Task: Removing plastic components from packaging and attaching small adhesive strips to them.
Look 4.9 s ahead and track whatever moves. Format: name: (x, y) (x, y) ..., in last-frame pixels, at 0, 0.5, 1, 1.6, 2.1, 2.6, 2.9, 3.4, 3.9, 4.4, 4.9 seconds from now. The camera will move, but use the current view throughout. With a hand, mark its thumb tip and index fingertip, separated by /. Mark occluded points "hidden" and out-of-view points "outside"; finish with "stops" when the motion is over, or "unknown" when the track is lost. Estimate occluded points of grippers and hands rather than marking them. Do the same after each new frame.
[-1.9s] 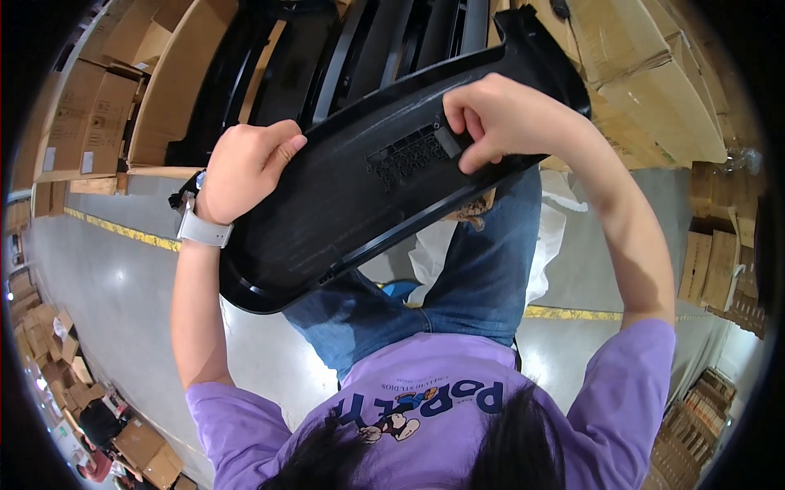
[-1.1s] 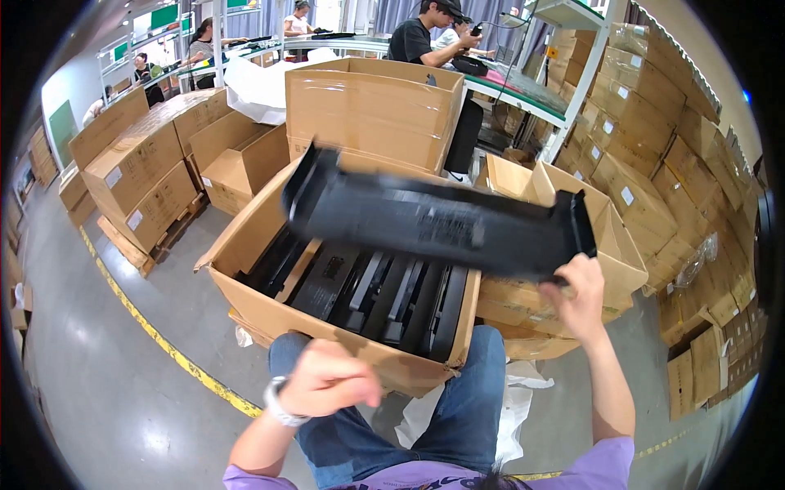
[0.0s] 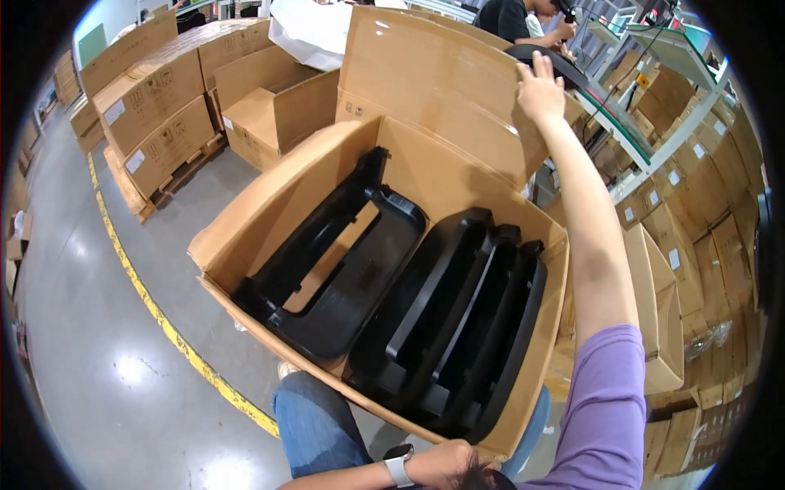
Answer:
black plastic panel: (417, 294) (417, 294) (402, 282) (410, 351) (463, 432) stops
left hand: (484, 482)/(484, 478) (496, 474)/(483, 469) (497, 478)/(482, 471) (494, 476)/(488, 469) outside/(458, 489) outside/(462, 483) (470, 475)/(461, 468) (463, 473)/(455, 465) (459, 472)/(451, 464) (457, 473)/(450, 464) (526, 482)/(520, 478)
right hand: (523, 86)/(519, 69) (428, 307)/(402, 292) (423, 248)/(407, 242) (425, 241)/(427, 215) (491, 351)/(492, 328) (630, 331)/(627, 328) (626, 318)/(624, 315) (625, 324)/(624, 323) (622, 322)/(622, 317) (626, 319)/(626, 311) (664, 358)/(655, 354)

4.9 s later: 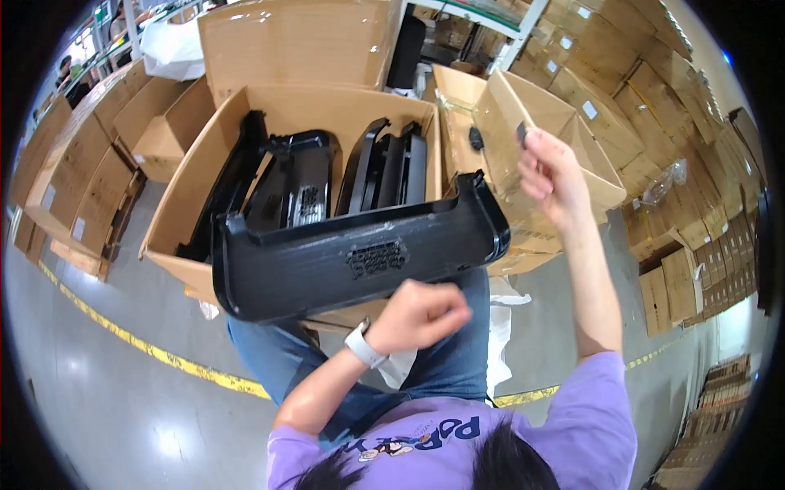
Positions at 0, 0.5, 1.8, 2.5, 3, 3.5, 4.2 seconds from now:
small dark adhesive pad: (522, 134) (364, 298) (354, 281) (353, 279) (355, 282) (358, 282) (364, 271)
bunch of yellow backing papers: hidden (320, 308) (321, 298) (322, 299) (323, 299) (325, 296) (336, 295)
left hand: (460, 319)/(453, 317) (343, 298)/(352, 295) (343, 284)/(355, 284) (341, 280)/(355, 280) (342, 285)/(356, 283) (348, 286)/(357, 286) (357, 273)/(364, 276)
right hand: (531, 137)/(519, 138) (372, 289)/(367, 285) (363, 277)/(361, 272) (358, 280)/(356, 272) (362, 279)/(360, 274) (364, 284)/(359, 276) (368, 272)/(365, 266)

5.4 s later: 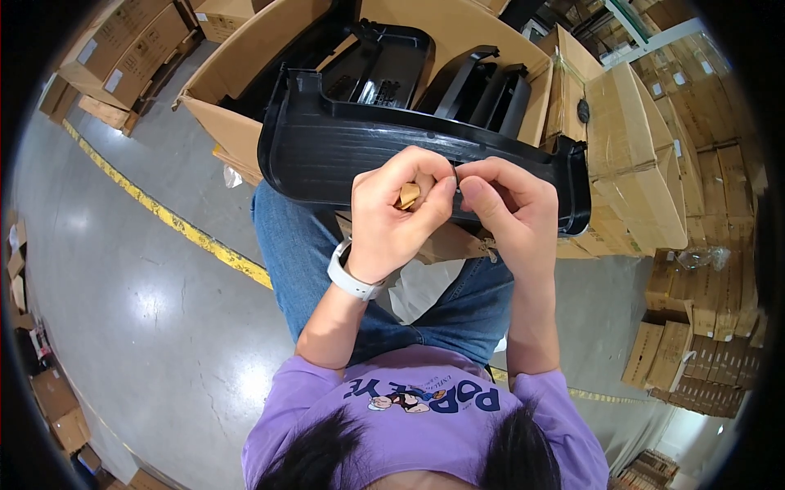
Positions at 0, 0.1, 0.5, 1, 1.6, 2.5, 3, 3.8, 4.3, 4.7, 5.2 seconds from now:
black plastic panel: (417, 140) (417, 140) (417, 140) (417, 140) (417, 140) (417, 140) (417, 140) (417, 140) (417, 140) (449, 154) (551, 72)
small dark adhesive pad: (456, 181) (455, 179) (458, 184) (495, 164) (460, 186) (489, 182) (489, 182) (486, 187) (486, 181) (480, 187) (526, 123)
bunch of yellow backing papers: (408, 195) (408, 198) (410, 195) (380, 213) (416, 202) (359, 198) (359, 193) (356, 193) (350, 184) hidden hidden
left hand: (449, 184)/(446, 179) (447, 189)/(445, 183) (441, 193)/(440, 191) (380, 178)/(374, 195) (455, 195)/(449, 202) (322, 135)/(364, 156) (326, 133)/(355, 159) (319, 132)/(353, 159) (324, 127)/(356, 147) (294, 138)/(320, 164) (373, 239)/(419, 280)
right hand: (464, 184)/(460, 181) (462, 184)/(458, 182) (467, 185)/(459, 186) (506, 174)/(508, 168) (480, 205)/(489, 189) (493, 172)/(496, 187) (495, 171)/(497, 183) (489, 179)/(496, 193) (487, 193)/(511, 190) (529, 233)/(542, 218) (582, 205)/(612, 207)

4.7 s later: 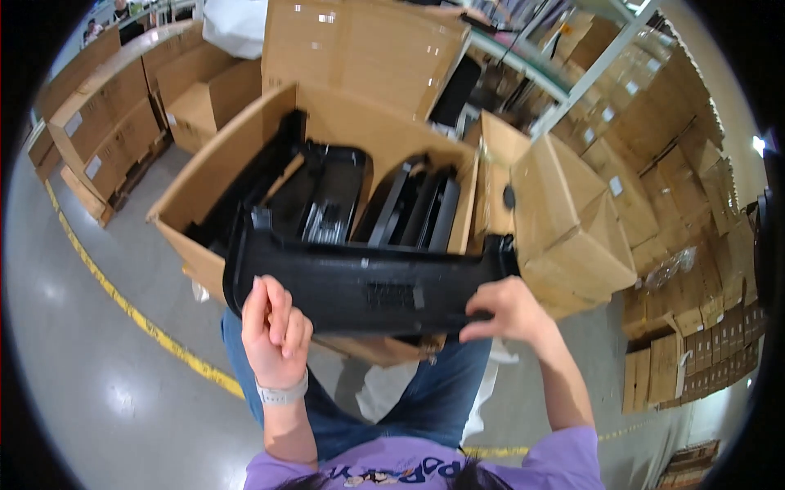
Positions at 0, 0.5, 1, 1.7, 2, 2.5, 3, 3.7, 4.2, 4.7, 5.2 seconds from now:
black plastic panel: (370, 289) (413, 223) outside (432, 7) hidden hidden hidden hidden hidden hidden hidden
black plastic panel: (334, 200) (334, 200) (334, 200) (334, 200) (334, 200) (327, 220) (335, 209) (411, 242) (377, 289) stops
small dark adhesive pad: (420, 296) (446, 237) hidden hidden hidden hidden hidden hidden hidden hidden hidden
left hand: (253, 281)/(274, 304) (311, 367)/(356, 391) (366, 318)/(368, 363) (385, 311)/(389, 351) (380, 306)/(391, 346) (386, 314)/(395, 346) (389, 291)/(406, 286) (274, 296)/(264, 306) (237, 288)/(231, 311) (398, 355)/(389, 337) (375, 340)/(361, 328)
right hand: (470, 328)/(480, 311) (509, 295)/(539, 288) (490, 34)/(516, 35) outside/(462, 0) (429, 105)/(435, 110) (349, 216)/(363, 213) (370, 196)/(378, 201) (432, 281)/(431, 308) (435, 330)/(427, 343) (401, 329)/(393, 295) (393, 330)/(376, 314)

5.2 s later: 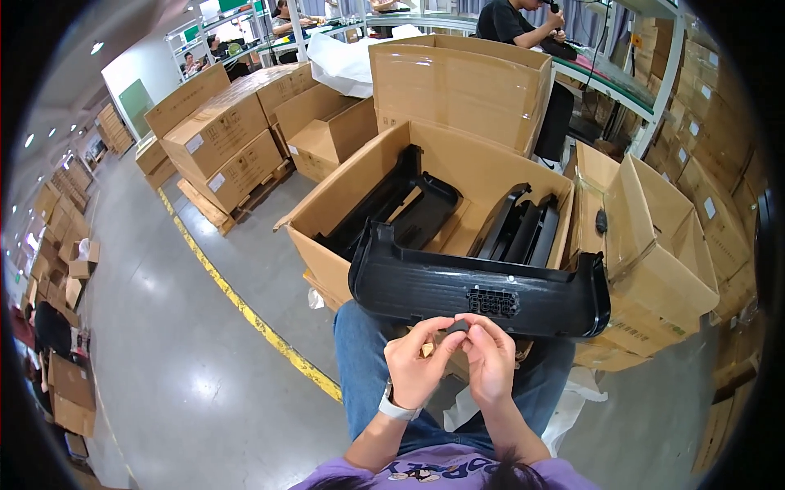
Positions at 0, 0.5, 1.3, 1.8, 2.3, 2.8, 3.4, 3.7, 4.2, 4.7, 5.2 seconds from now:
small dark adhesive pad: (459, 327) (461, 343) (457, 340) (457, 340) (455, 339) (458, 339) (452, 342) (451, 339) (465, 332) (454, 332) (446, 337)
bunch of yellow backing papers: (427, 349) (425, 351) (422, 354) (420, 352) (418, 354) (425, 358) (425, 356) (421, 354) (414, 357) (420, 367) (422, 346)
left hand: (460, 335)/(450, 323) (455, 346)/(450, 337) (452, 345)/(454, 339) (451, 343)/(453, 337) (449, 343)/(451, 337) (451, 342)/(450, 334) (447, 344)/(444, 340) (440, 352)/(439, 349) (403, 345)/(407, 351) (415, 345)/(416, 356) (436, 340)/(436, 347)
right hand: (476, 328)/(464, 313) (469, 342)/(459, 336) (466, 338)/(460, 330) (464, 336)/(454, 328) (464, 336)/(450, 327) (466, 333)/(455, 326) (460, 338)/(450, 331) (461, 342)/(455, 336) (475, 336)/(471, 329) (462, 342)/(464, 336) (448, 353)/(454, 345)

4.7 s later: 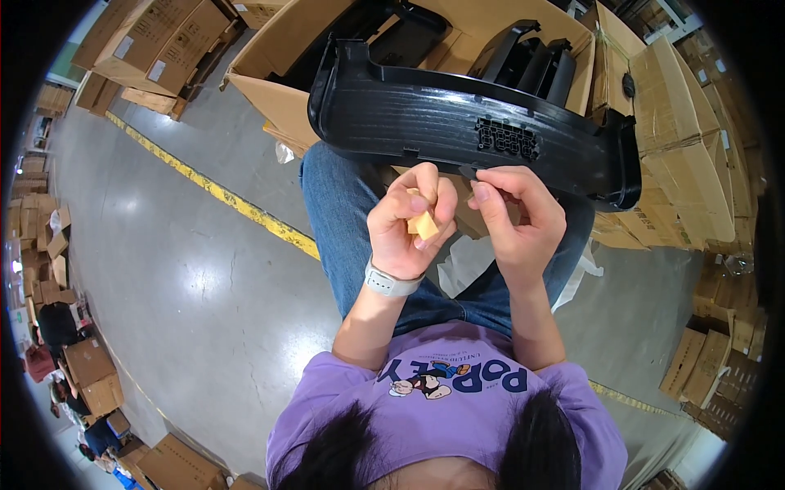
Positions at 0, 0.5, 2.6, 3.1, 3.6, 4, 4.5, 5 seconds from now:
black plastic panel: (478, 127) (478, 127) (478, 127) (478, 127) (497, 129) outside hidden hidden
small dark adhesive pad: (469, 173) (458, 180) (534, 151) (537, 148) (544, 153) outside hidden hidden
bunch of yellow backing papers: (422, 224) (423, 193) hidden hidden hidden hidden hidden hidden
left hand: (413, 192)/(415, 207) (445, 184)/(444, 195) (447, 172)/(435, 209) (450, 169)/(434, 206) (436, 163)/(431, 203) (433, 159)/(429, 194) (436, 171)/(429, 201) (437, 177)/(428, 209)
right hand: (479, 188)/(483, 179) (461, 204)/(471, 193) (533, 143)/(545, 156) (540, 160)/(557, 161) (601, 229)/(613, 219) (641, 80)/(661, 72) unknown

